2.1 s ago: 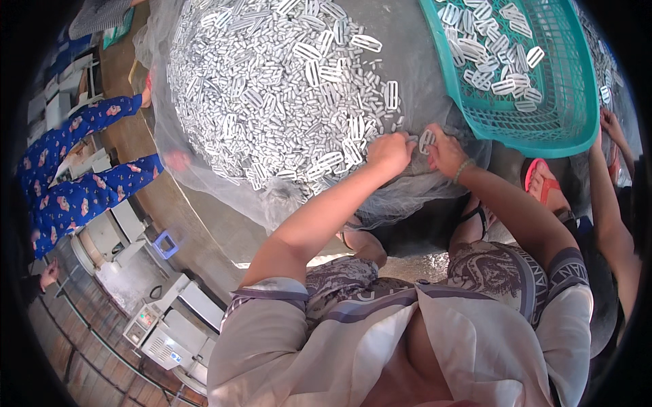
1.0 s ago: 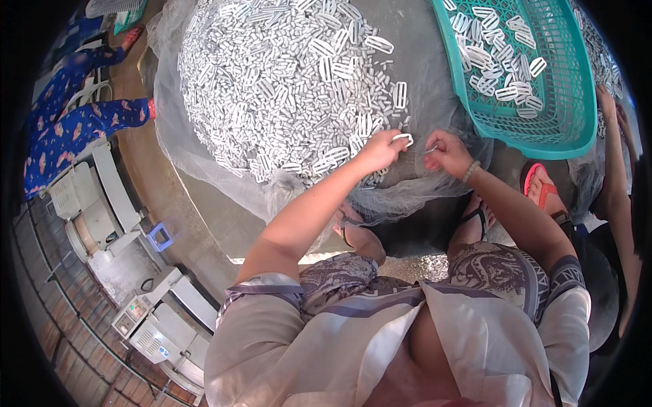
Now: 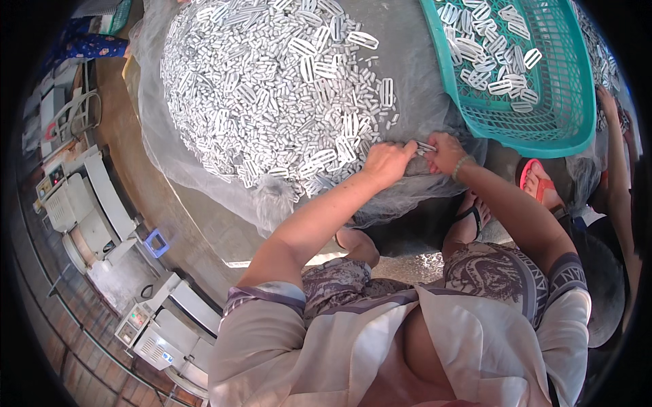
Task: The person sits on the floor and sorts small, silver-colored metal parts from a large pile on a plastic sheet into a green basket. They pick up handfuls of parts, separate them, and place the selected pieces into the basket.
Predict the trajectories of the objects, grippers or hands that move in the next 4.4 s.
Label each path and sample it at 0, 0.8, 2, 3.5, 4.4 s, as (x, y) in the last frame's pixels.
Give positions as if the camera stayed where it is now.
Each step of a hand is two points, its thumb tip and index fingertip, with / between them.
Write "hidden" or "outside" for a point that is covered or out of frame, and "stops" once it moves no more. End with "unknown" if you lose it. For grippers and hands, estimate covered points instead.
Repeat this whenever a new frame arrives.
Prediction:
left hand: (414, 155)/(406, 152) (406, 158)/(408, 151) (422, 162)/(417, 155) (389, 121)/(389, 119) (335, 183)/(332, 180)
right hand: (427, 154)/(430, 152) (424, 155)/(428, 153) (428, 151)/(430, 152) (428, 125)/(421, 134) (416, 166)/(405, 153)

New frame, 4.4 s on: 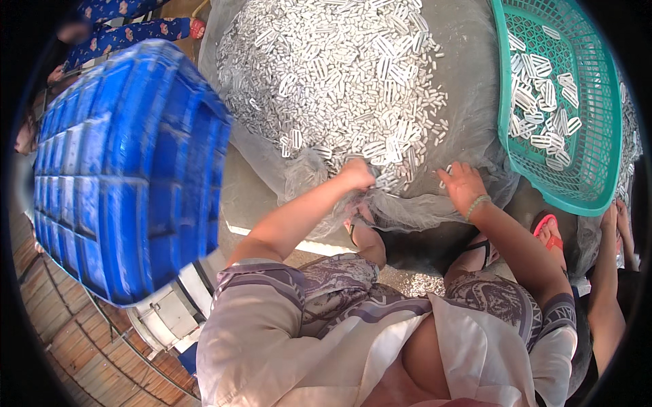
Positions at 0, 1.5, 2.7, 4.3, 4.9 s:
handful of silver metal buckles: hidden (430, 117) (545, 96) hidden hidden
left hand: (368, 182)/(364, 179) (441, 129)/(437, 122) (538, 101)/(526, 64) (404, 150)/(400, 129) (392, 117)/(398, 113)
right hand: (447, 189)/(441, 174) (460, 162)/(466, 161) (582, 102)/(589, 97) (440, 123)/(437, 113) (462, 108)/(462, 107)

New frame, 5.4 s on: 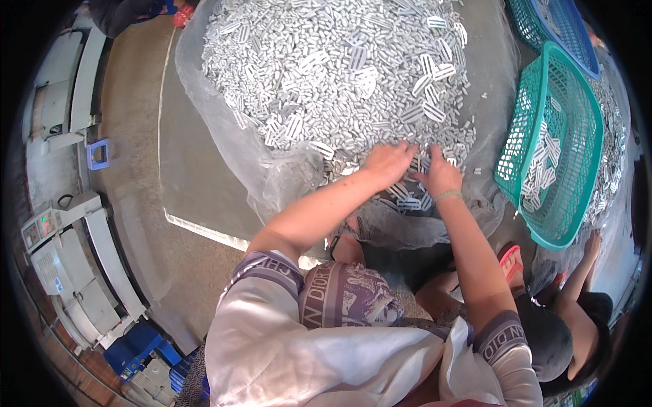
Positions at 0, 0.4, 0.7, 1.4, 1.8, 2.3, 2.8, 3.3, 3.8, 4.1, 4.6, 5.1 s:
handful of silver metal buckles: (425, 163) (442, 153) (446, 148) (456, 128) (549, 107) hidden hidden hidden hidden hidden hidden hidden
handful of silver metal buckles: hidden hidden hidden hidden (280, 158) (280, 164) (351, 159) (298, 100) outside hidden hidden hidden
handful of silver metal buckles: hidden hidden hidden hidden hidden hidden hidden hidden hidden hidden (412, 154) (426, 156)
left hand: (401, 175)/(410, 150) (404, 177)/(409, 160) (407, 173)/(414, 159) (425, 154)/(420, 133) (270, 222)/(265, 214) (276, 175)/(269, 174) (347, 173)/(349, 140) (292, 102)/(293, 89) outside (327, 76)/(325, 66) (379, 167)/(380, 160) (381, 157)/(387, 147)
right hand: (418, 175)/(433, 155) (442, 158)/(445, 144) (449, 155)/(444, 136) (469, 134)/(455, 115) (555, 121)/(545, 95) (589, 157)/(590, 159) (389, 156)/(382, 137) (402, 141)/(396, 137) (421, 134)/(416, 129) (436, 140)/(437, 134) (408, 173)/(409, 164) (436, 145)/(436, 145)

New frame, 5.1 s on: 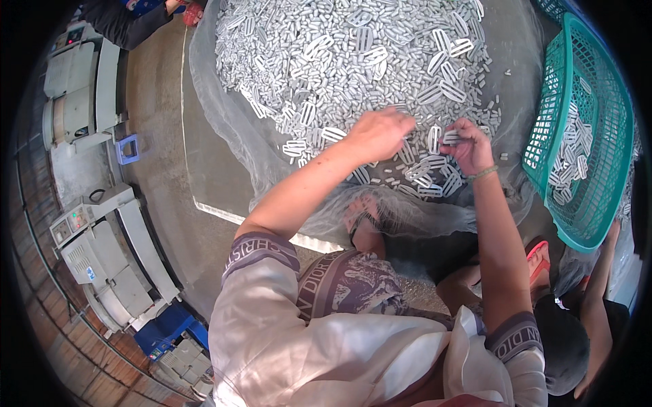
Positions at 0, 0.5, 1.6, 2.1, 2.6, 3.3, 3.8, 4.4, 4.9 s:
handful of silver metal buckles: (446, 138) (441, 138) (468, 161) (458, 166) (565, 131) hidden hidden hidden hidden
left hand: (398, 140)/(404, 130) (412, 171)/(412, 154) (424, 172)/(430, 158) (447, 169)/(448, 153) (419, 178)/(422, 166) (419, 193)/(430, 184) (437, 183)/(443, 165) (430, 154)/(441, 146) (447, 105)/(451, 91)
right hand: (456, 126)/(456, 127) (433, 143)/(444, 138) (473, 160)/(458, 145) (478, 131)/(450, 128) (579, 110)/(557, 90) (492, 116)/(501, 112) (479, 133)/(484, 123) (479, 146)/(488, 130) (479, 148)/(485, 135)

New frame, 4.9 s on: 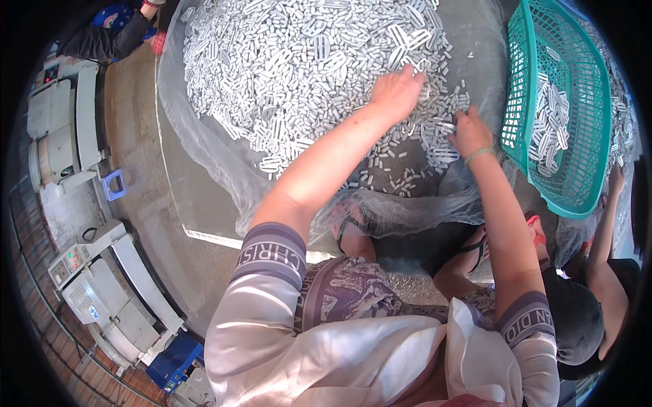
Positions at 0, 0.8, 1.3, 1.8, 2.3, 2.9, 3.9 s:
handful of silver metal buckles: (452, 122) (448, 121) (448, 123) (452, 109) (454, 112) hidden (467, 113)
left hand: (416, 99)/(418, 84) (402, 91)/(397, 76) (405, 73)/(412, 57) (387, 119)/(387, 103) (409, 148)/(407, 133) (409, 87)/(411, 76) (412, 126)/(412, 114)
right hand: (455, 136)/(459, 122) (445, 133)/(451, 117) (446, 133)/(451, 118) (455, 113)/(466, 100) (451, 116)/(453, 103) (447, 153)/(447, 139) (456, 118)/(465, 110)

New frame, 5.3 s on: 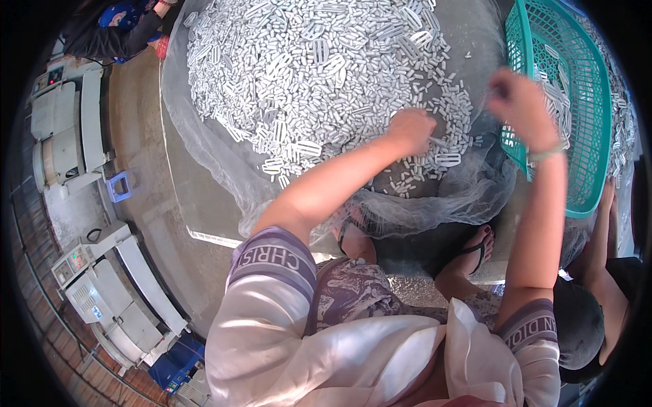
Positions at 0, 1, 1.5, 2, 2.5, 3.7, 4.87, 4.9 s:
left hand: (429, 143)/(425, 131) (407, 151)/(414, 134) (401, 148)/(407, 141) (414, 152)/(411, 131) (404, 153)/(395, 143) (276, 144)/(256, 119) (315, 171)/(302, 151) (323, 166)/(309, 145)
right hand: (496, 103)/(502, 89) (459, 149)/(457, 140) (452, 142)/(456, 137) (451, 145)/(453, 122) (439, 160)/(441, 142) (459, 102)/(455, 102) (446, 106)/(460, 107) (445, 109)/(460, 105)

